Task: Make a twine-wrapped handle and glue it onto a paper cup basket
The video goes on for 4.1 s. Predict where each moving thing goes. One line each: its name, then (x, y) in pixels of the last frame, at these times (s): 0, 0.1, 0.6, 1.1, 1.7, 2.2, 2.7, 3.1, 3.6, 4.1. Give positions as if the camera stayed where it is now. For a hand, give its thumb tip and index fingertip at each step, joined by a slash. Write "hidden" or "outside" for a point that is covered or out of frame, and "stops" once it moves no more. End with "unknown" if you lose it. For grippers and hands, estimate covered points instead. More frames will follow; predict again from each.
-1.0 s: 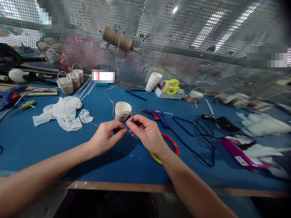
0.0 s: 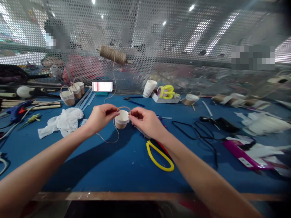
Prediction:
paper cup basket: (121, 119) (121, 119) (121, 119) (121, 119) (124, 121) (125, 123) stops
left hand: (119, 114)/(119, 114) (119, 110)/(119, 109) (119, 112)/(118, 112) (117, 111)/(116, 113) (120, 114)/(119, 115) (120, 118)/(120, 119) (120, 121)/(119, 122) (121, 119)/(121, 122) (120, 118)/(119, 121) (123, 119)/(124, 118)

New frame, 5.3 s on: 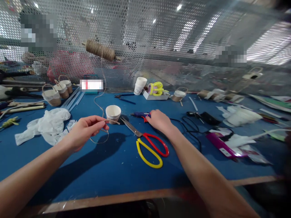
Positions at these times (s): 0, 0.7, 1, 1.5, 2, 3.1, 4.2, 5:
twine-wrapped handle: (107, 121) (109, 134) (108, 132) (109, 131) (109, 132) (109, 132) (109, 131) (107, 131)
blue hot glue gun: (145, 116) (158, 113) (151, 132) (152, 134) (152, 135) (151, 135) (153, 134) (154, 135)
left hand: (106, 122)/(108, 124) (112, 134)/(117, 137) (111, 132)/(115, 136) (110, 132)/(115, 136) (111, 133)/(115, 137) (111, 133)/(115, 138) (111, 131)/(116, 136) (109, 130)/(114, 135)
right hand: (143, 116)/(145, 115) (149, 120)/(148, 120) (139, 138)/(140, 135) (141, 139)/(142, 138) (141, 138)/(143, 139) (140, 138)/(143, 138) (142, 136)/(145, 138) (143, 139)/(144, 138)

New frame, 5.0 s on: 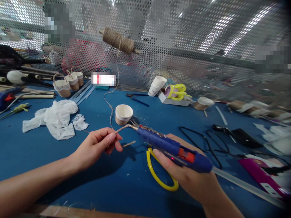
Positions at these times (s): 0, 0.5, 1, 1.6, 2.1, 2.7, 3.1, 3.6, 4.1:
twine-wrapped handle: (115, 134) (114, 134) (114, 141) stops
blue hot glue gun: (173, 150) (171, 152) (180, 147) (176, 154) (173, 156) (174, 156) (178, 155) (176, 156) (176, 156)
left hand: (117, 134)/(121, 140) (118, 135)/(122, 141) (114, 130)/(116, 136) stops
right hand: (156, 151)/(159, 151) (154, 152)/(154, 150) (158, 150)/(159, 144) (156, 153)/(156, 151) (154, 154)/(156, 157) stops

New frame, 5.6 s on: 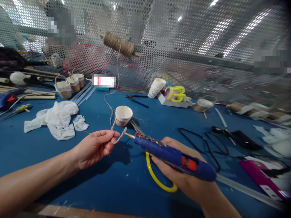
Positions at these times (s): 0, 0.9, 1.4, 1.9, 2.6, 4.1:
twine-wrapped handle: (114, 143) (114, 144) (114, 144) (114, 142) (102, 109) (127, 94)
blue hot glue gun: (173, 156) (174, 157) (173, 157) (173, 143) (171, 114) hidden
left hand: (114, 134)/(118, 136) (115, 135)/(119, 136) (116, 135)/(118, 138) (114, 132)/(119, 135) (107, 106)/(110, 110) (121, 100)/(120, 102)
right hand: (153, 154)/(156, 157) (154, 154)/(157, 157) (154, 157)/(159, 160) (156, 147)/(152, 150) (162, 120)/(164, 124) (133, 101)/(134, 103)

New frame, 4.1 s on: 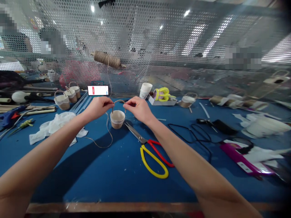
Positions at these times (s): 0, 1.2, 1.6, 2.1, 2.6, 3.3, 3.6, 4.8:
twine-wrapped handle: (119, 101) (118, 106) (118, 106) (118, 107) (119, 107) (121, 122) (127, 130) (129, 137)
paper cup basket: (117, 119) (117, 119) (117, 119) (117, 119) (118, 119) (118, 139) (120, 145) (116, 145)
left hand: (113, 105)/(113, 108) (113, 110)/(113, 112) (112, 110)/(113, 113) (112, 111)/(112, 113) (120, 126)/(116, 111) (121, 155)/(122, 129) (123, 163)/(126, 136) (120, 167)/(126, 130)
right hand: (124, 105)/(125, 107) (122, 111)/(123, 112) (122, 111)/(122, 112) (123, 111)/(123, 112) (124, 112)/(124, 114) (128, 134)/(131, 139) (130, 130)/(126, 130) (128, 156)/(128, 156)

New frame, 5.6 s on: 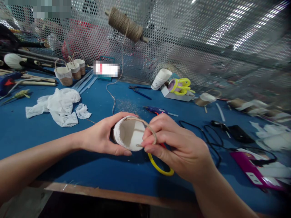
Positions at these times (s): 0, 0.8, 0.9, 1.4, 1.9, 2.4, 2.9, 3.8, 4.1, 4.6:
twine-wrapped handle: (147, 125) (141, 115) (140, 115) (140, 119) (153, 144) (151, 142) (136, 114) (136, 122) (135, 118) (117, 122)
paper cup basket: (130, 134) (129, 131) (129, 132) (129, 134) (135, 157) (135, 155) (126, 124) (126, 126) (127, 125) (124, 123)
left hand: (130, 155)/(140, 119) (129, 152)/(137, 122) (128, 153)/(138, 123) (128, 156)/(137, 126) (128, 180)/(137, 148) (130, 179)/(137, 148) (131, 143)/(128, 115) (131, 144)/(127, 115) (131, 141)/(128, 115) (120, 116)/(118, 115)
right hand: (143, 145)/(146, 150) (137, 149)/(138, 137) (136, 150)/(138, 140) (137, 153)/(138, 138) (133, 139)/(136, 139) (132, 137)/(135, 139) (145, 125)/(141, 119) (135, 137)/(135, 139) (135, 135)/(135, 136) (131, 132)/(126, 133)

